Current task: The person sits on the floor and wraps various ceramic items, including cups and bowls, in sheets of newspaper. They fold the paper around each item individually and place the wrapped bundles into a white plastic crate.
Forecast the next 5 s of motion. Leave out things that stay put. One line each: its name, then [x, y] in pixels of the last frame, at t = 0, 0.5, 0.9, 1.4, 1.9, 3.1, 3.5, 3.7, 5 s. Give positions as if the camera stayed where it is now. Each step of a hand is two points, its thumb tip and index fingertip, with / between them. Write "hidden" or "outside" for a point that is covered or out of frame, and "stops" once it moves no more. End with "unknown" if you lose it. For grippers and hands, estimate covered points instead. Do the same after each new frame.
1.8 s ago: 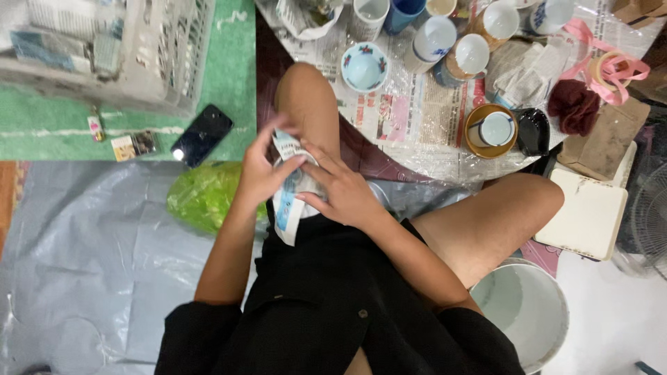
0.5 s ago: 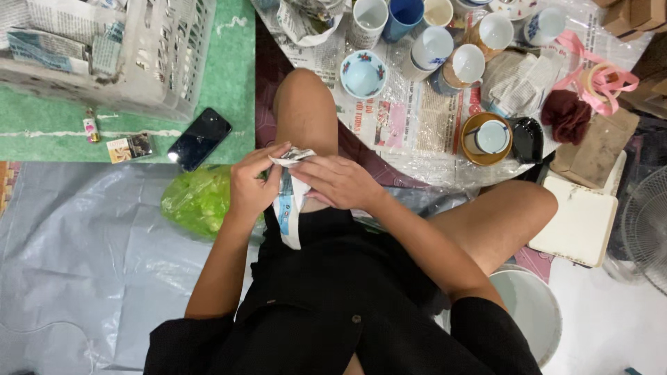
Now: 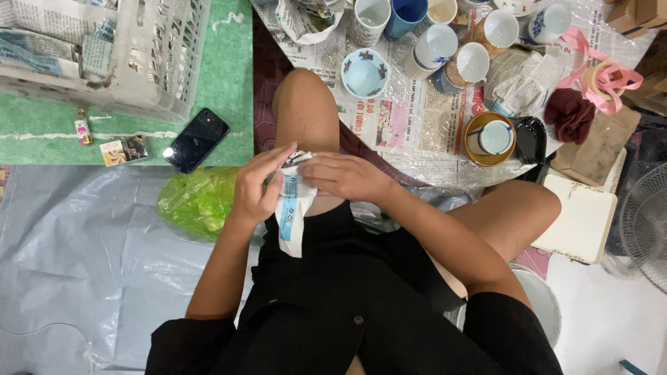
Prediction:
newspaper-wrapped ceramic piece: [294, 187] [295, 184] [300, 175] [300, 182] [334, 168] outside outside stops
left hand: [279, 173]/[289, 147] [303, 221]/[288, 150] [304, 187]/[296, 154] [300, 190]/[302, 165] [331, 187]/[344, 176] outside [326, 112]/[349, 96] [261, 103]/[274, 87] [277, 130]/[269, 117]
right hand: [314, 195]/[300, 178] [309, 195]/[298, 173] [311, 179]/[309, 158] [324, 193]/[313, 183] [365, 189]/[363, 172] [392, 166]/[406, 150] [364, 181]/[376, 149] [342, 188]/[350, 153] [347, 188]/[356, 149]

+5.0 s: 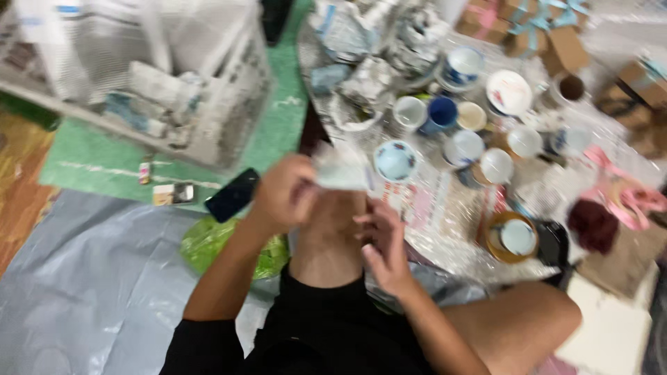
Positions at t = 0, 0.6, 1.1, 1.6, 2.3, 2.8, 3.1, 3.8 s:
newspaper sheet with light blue panels: [340, 169] [433, 236] [430, 233] [434, 218] [443, 222] [453, 225] [444, 227] [448, 239]
left hand: [314, 188]/[309, 177] [423, 229]/[421, 220] [420, 221]/[410, 228] [426, 234]/[418, 230] [421, 206]/[418, 203] [420, 217]/[426, 215] [405, 198]/[416, 203] [421, 218]/[421, 204]
right hand: [368, 248]/[380, 213] [429, 248]/[428, 243] [427, 243]/[433, 231] [434, 240]/[445, 220] [470, 236]/[473, 234] [480, 242]/[484, 240] [483, 246]/[488, 245] [506, 249]/[506, 247]

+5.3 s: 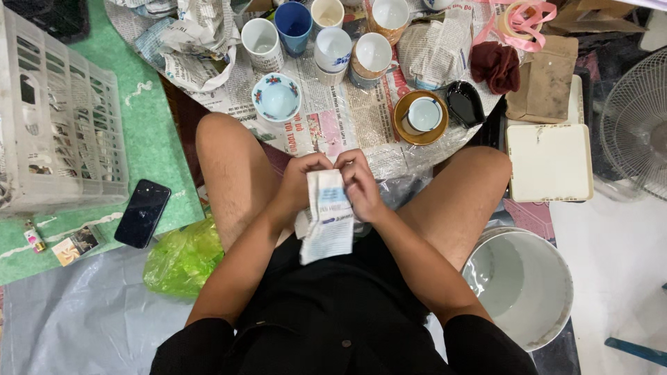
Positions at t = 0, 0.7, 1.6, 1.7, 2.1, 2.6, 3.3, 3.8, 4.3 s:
newspaper sheet with light blue panels: [328, 214] [328, 185] [252, 178] [254, 175] [256, 178] [230, 179] [220, 192] [251, 178] [263, 175]
tan patterned cup with white interior: [372, 55] [372, 55] [371, 45] [372, 42] [371, 35] [238, 176] [228, 192] [224, 198] [225, 196]
left hand: [339, 181]/[334, 177] [293, 151]/[290, 151] [288, 210]/[273, 173] [287, 207]/[276, 173] [287, 207]/[278, 176] [276, 221]/[273, 215] [179, 207]/[177, 198] [238, 218]/[224, 199] [243, 213]/[221, 193]
right hand: [348, 186]/[346, 180] [380, 158]/[382, 168] [363, 72]/[372, 51] [365, 67]/[372, 52] [374, 56]/[381, 51] [273, 201]/[256, 190] [266, 207]/[253, 206] [264, 203]/[252, 183] [286, 161]/[290, 153]

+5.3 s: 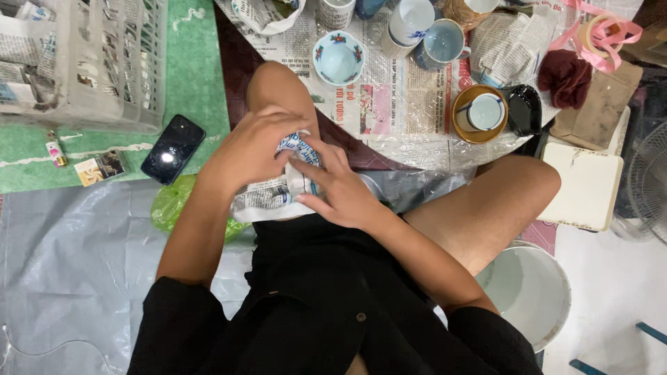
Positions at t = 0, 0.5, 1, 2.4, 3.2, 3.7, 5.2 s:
newspaper sheet with light blue panels: [283, 179] [289, 177] [286, 188] [279, 161] [281, 159] [277, 154] [319, 122]
left hand: [291, 153]/[309, 121] [283, 145]/[290, 123] [282, 155]/[293, 134] [287, 207]/[288, 167] [285, 191]/[279, 182] [282, 188]/[275, 183] [304, 155]/[301, 141]
right hand: [297, 203]/[294, 160] [315, 193]/[323, 179] [305, 192]/[296, 181] [302, 200]/[292, 176] [301, 201]/[286, 175] [293, 192]/[287, 180] [345, 140]/[345, 103]

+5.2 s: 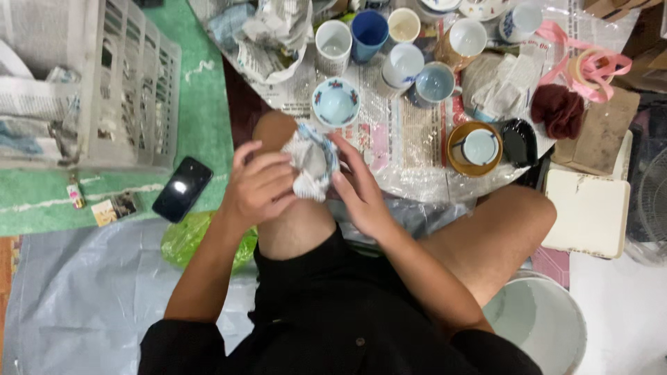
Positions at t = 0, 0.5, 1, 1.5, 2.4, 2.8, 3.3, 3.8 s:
newspaper sheet with light blue panels: [311, 159] outside [289, 19] stops
newspaper sheet with photo and red lettering: hidden hidden hidden hidden [27, 102] [350, 205] [411, 198] [414, 190]
left hand: [297, 190]/[293, 178] [302, 13]/[302, 7] [281, 104]/[275, 73] [28, 143]/[21, 134] outside/[0, 94] [329, 209]/[329, 204] [391, 193]/[387, 189] [387, 183]/[385, 179]
right hand: [333, 177]/[334, 141] [320, 201]/[317, 170] [294, 205]/[287, 178] [223, 282]/[207, 248] [229, 284]/[217, 253] [348, 221]/[352, 188] [430, 193]/[439, 191] [446, 189]/[443, 190]

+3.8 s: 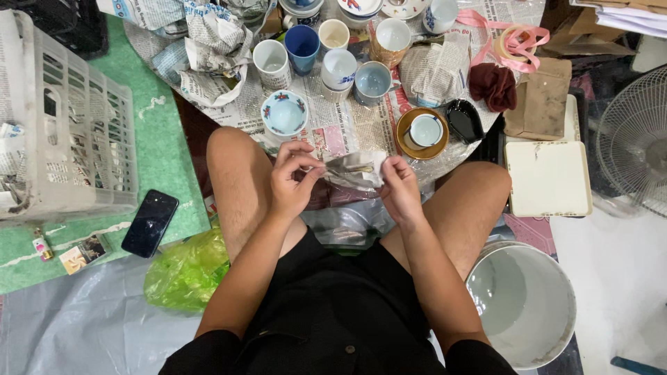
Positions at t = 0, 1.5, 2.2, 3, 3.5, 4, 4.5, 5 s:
newspaper sheet with photo and red lettering: [356, 170] [309, 184] [241, 231] [248, 212] [246, 203] [245, 202] [237, 205] [227, 207]
light blue floral bowl: [285, 112] [285, 112] [285, 112] [285, 112] [282, 104] [298, 106] [355, 116] [256, 197]
left hand: [325, 168]/[321, 164] [217, 190]/[219, 196] [242, 253]/[223, 236] [287, 223]/[264, 185] [264, 232]/[282, 202] [288, 239]/[283, 216] [283, 244]/[279, 221] [277, 256]/[278, 246]
right hand: [389, 163]/[387, 164] [421, 165]/[416, 164] [294, 185]/[296, 185] [299, 186]/[309, 140] [296, 135]/[289, 119] [304, 115]/[307, 114] [369, 115]/[356, 118] [269, 224]/[256, 214]

